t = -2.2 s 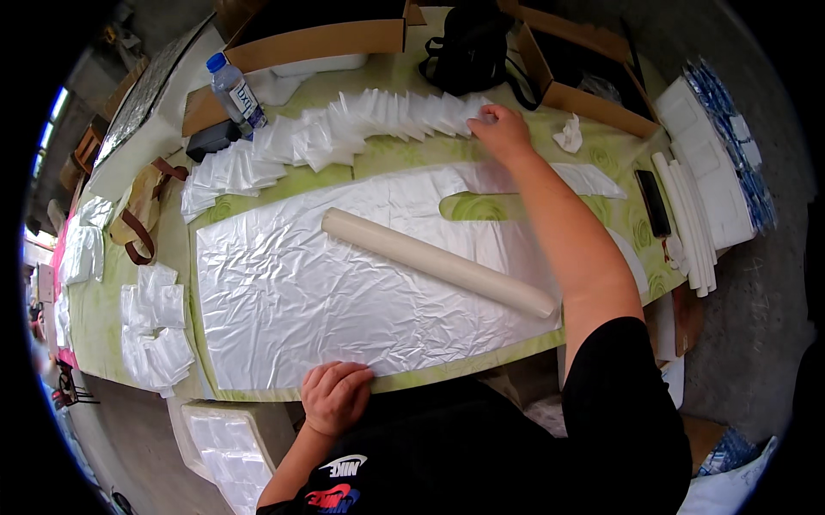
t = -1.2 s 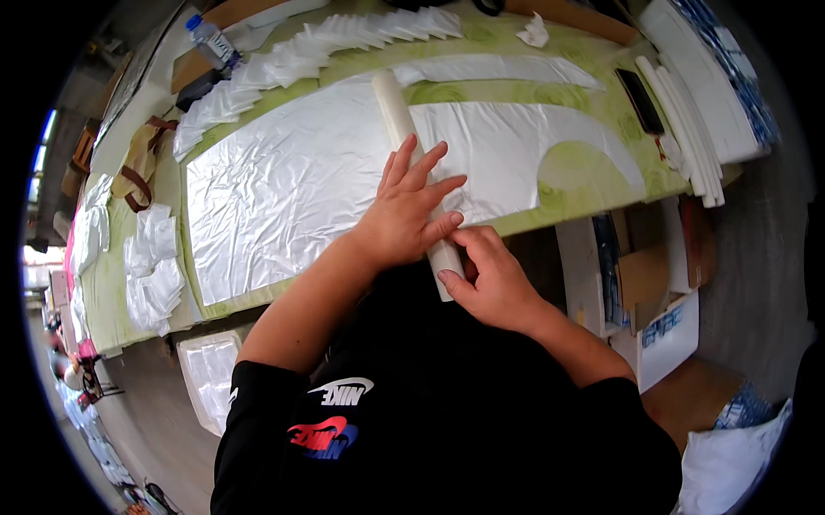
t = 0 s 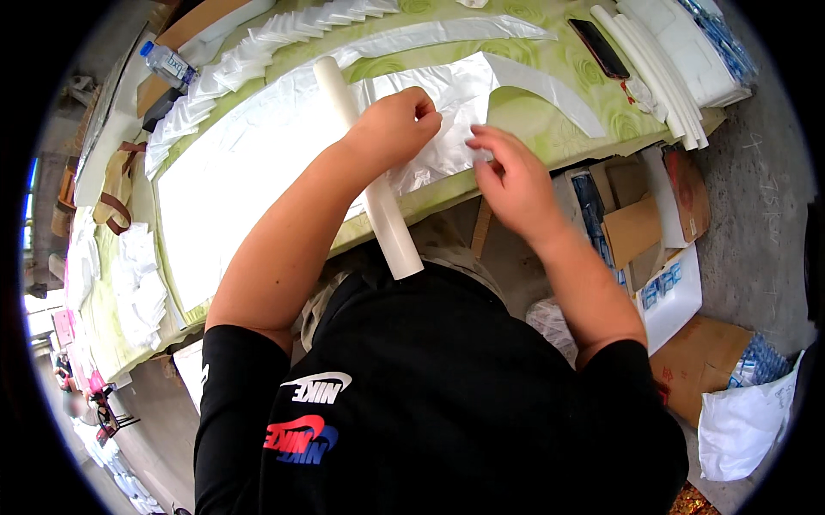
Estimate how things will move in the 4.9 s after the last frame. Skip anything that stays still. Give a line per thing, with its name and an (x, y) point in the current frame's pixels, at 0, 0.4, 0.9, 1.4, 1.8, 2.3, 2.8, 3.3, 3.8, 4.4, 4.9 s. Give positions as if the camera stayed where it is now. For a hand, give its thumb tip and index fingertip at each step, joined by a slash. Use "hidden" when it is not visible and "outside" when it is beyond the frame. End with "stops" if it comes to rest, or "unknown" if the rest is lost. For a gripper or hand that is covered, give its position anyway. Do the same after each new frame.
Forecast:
long cream plastic tube: (367, 164) (367, 164) (367, 164) (367, 164) (367, 164) (364, 159) (330, 179) (311, 180) (304, 179) stops
thin white plastic apron: (329, 144) (342, 134) (322, 141) (284, 175) (264, 184) (269, 177) (251, 192) (236, 198) (234, 196) (234, 201) (229, 203)
left hand: (434, 119)/(424, 116) (460, 97)/(443, 84) (261, 145)/(261, 140) (222, 222)/(200, 202) (226, 204)/(203, 182) (345, 165)/(330, 119) (329, 156)/(325, 139) (332, 170)/(323, 138) (309, 184)/(297, 146) (305, 190)/(287, 155) (297, 188)/(295, 157)
right hand: (481, 162)/(474, 142) (499, 81)/(507, 30) (482, 138)/(475, 108) (450, 140)/(442, 112) (421, 205)/(408, 176) (382, 245)/(368, 221) (379, 247)/(367, 222) (363, 285)/(326, 255) (311, 133)/(304, 91) (504, 36)/(514, 10) (350, 84)/(348, 57)

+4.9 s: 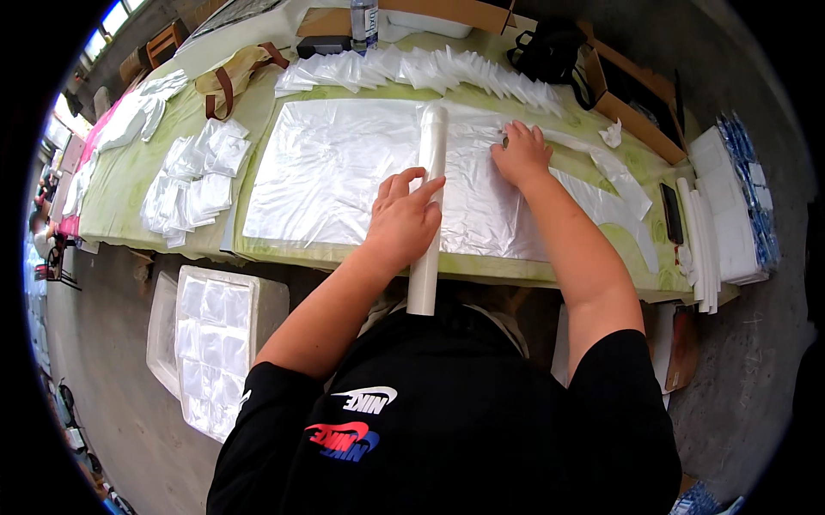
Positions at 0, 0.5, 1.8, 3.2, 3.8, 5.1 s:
long cream plastic tube: (428, 206) (427, 206) (337, 204) (379, 181) (395, 181) (430, 192)
thin white plastic apron: (351, 176) (347, 176) (303, 172) (378, 150) (388, 142) (372, 219)
left hand: (429, 206)/(438, 181) (428, 210)/(427, 180) (362, 229)/(364, 192) (388, 166)/(362, 138) (391, 173)/(372, 140) (393, 219)/(389, 192)
right hand: (494, 149)/(501, 126) (483, 144)/(485, 127) (380, 295)/(377, 288) (381, 288)/(394, 228) (403, 288)/(419, 227) (489, 246)/(488, 210)

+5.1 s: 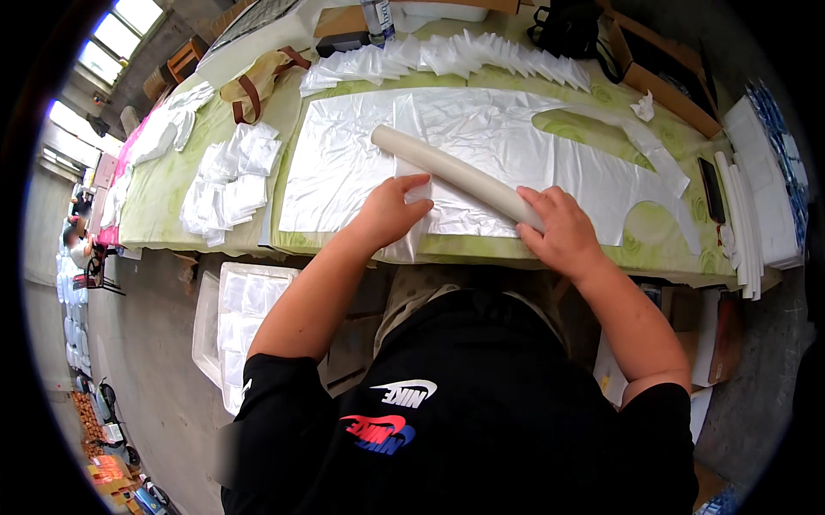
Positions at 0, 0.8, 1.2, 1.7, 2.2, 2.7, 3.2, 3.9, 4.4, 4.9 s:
long cream plastic tube: (464, 176) (495, 157) stops
thin white plastic apron: (409, 206) (430, 209) (431, 186) (429, 186) (438, 229) (443, 221) (435, 200) (439, 207) (419, 260) (489, 215)
left hand: (428, 205)/(423, 178) (431, 278)/(446, 257) (433, 247)/(433, 208) (426, 214)/(406, 165) (434, 266)/(448, 223) (425, 235)/(433, 218) (417, 219)/(409, 195) (438, 232)/(439, 189) (401, 265)/(402, 251) (470, 193)/(469, 171)
right hand: (525, 229)/(523, 191) (457, 244)/(442, 228) (456, 227)/(455, 224) (460, 200)/(466, 191) (468, 262)/(469, 242) (470, 246)/(453, 220) (459, 217)/(468, 216) (457, 215)/(450, 179) (440, 271)/(433, 224) (498, 218)/(510, 180)

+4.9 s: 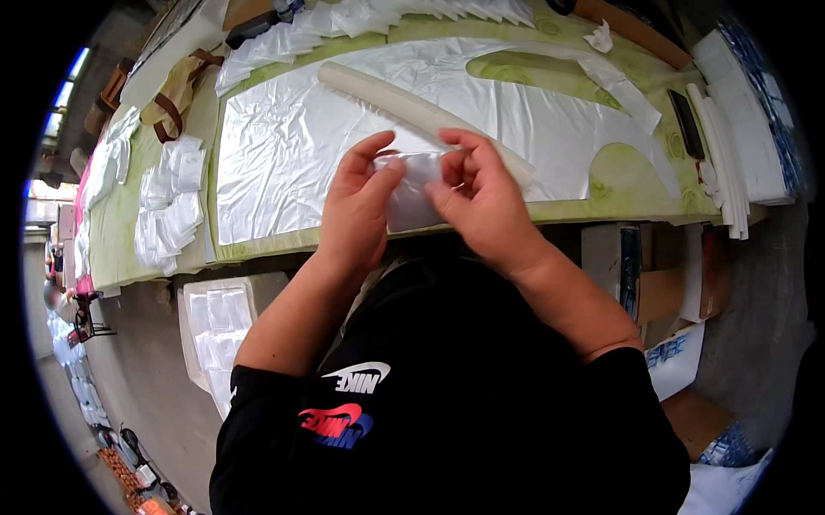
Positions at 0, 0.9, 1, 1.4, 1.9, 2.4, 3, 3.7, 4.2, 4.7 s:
long cream plastic tube: (428, 117) (428, 117) (428, 117) (428, 117) (428, 117) (428, 117) (469, 149) (460, 156) stops
thin white plastic apron: (414, 189) (533, 20) (526, 22) stops
thin white plastic apron: (406, 135) (406, 135) (406, 135) (406, 135) (430, 136) (419, 138) (419, 138) (433, 135) stops
left hand: (393, 165)/(391, 140) (383, 232)/(386, 219) (383, 235)/(385, 222) (381, 232)/(388, 221) (376, 215)/(383, 206) (390, 175)/(383, 139) (496, 169)/(486, 126) (536, 177)/(529, 167) (533, 159)/(528, 155) (532, 153)/(527, 151)
right hand: (429, 189)/(437, 142) (544, 19)/(555, 15) (535, 15)/(544, 13) (543, 45)/(543, 43) (644, 103)/(639, 90) (571, 155)/(574, 121) (522, 205)/(527, 183) (583, 218)/(592, 200) (545, 205)/(548, 186) (545, 195)/(556, 163)

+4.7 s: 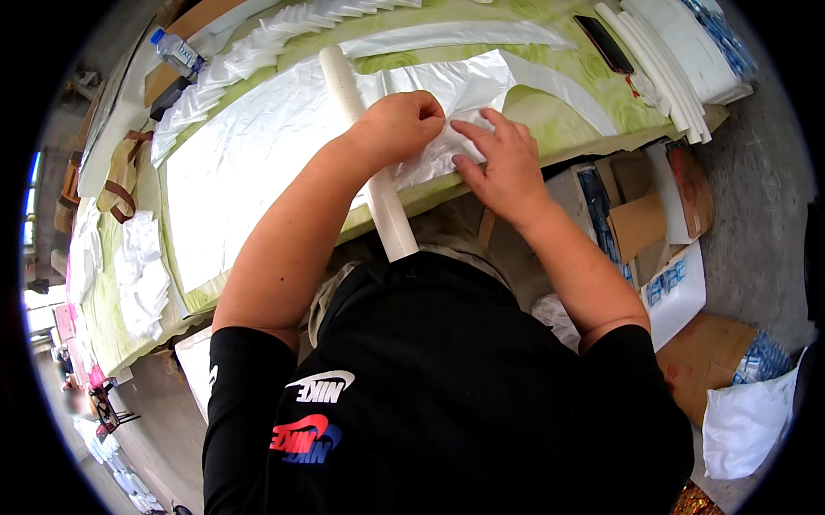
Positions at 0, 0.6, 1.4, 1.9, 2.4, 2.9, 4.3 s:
thin white plastic apron: (333, 142) (325, 145) (320, 146) (321, 145) (328, 138) (343, 152) (300, 154)
left hand: (436, 123)/(433, 123) (430, 117)/(427, 115) (419, 112)/(414, 108) (416, 109)/(414, 108) (404, 106)/(402, 91) (299, 152)/(276, 131) (168, 225)/(155, 223)
right hand: (461, 160)/(461, 125) (462, 161)/(479, 115) (471, 150)/(463, 123) (436, 163)/(425, 141) (440, 156)/(427, 128) (465, 100)/(464, 68) (488, 112)/(486, 84)

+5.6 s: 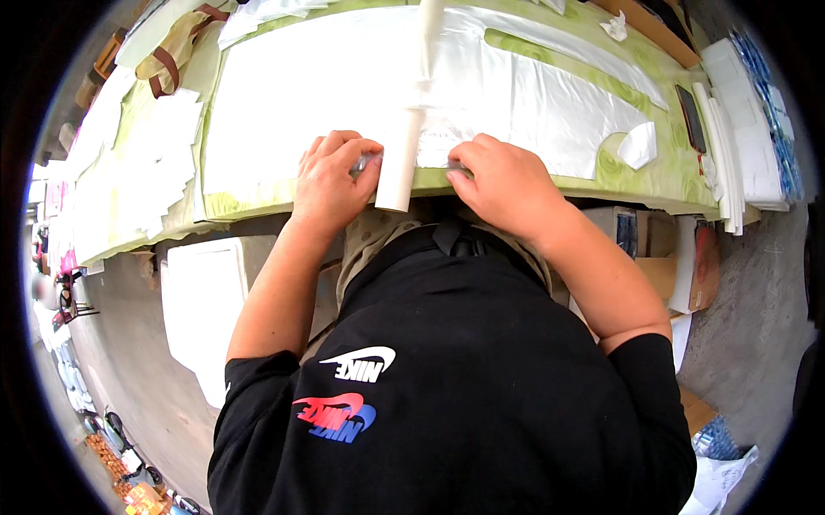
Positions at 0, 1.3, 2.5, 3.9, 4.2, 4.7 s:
thin white plastic apron: (380, 97) (397, 94) (409, 76) (394, 46) (330, 92) (329, 83)
left hand: (373, 159)/(375, 147) (377, 167)/(371, 128) (365, 164)/(364, 129) (245, 47)/(266, 31) (208, 105)/(206, 99) (409, 78)/(419, 45)
right hand: (459, 175)/(454, 152) (530, 144)/(542, 104) (559, 81)/(558, 74) (600, 143)/(599, 115) (574, 151)/(569, 135) (434, 245)/(419, 204)

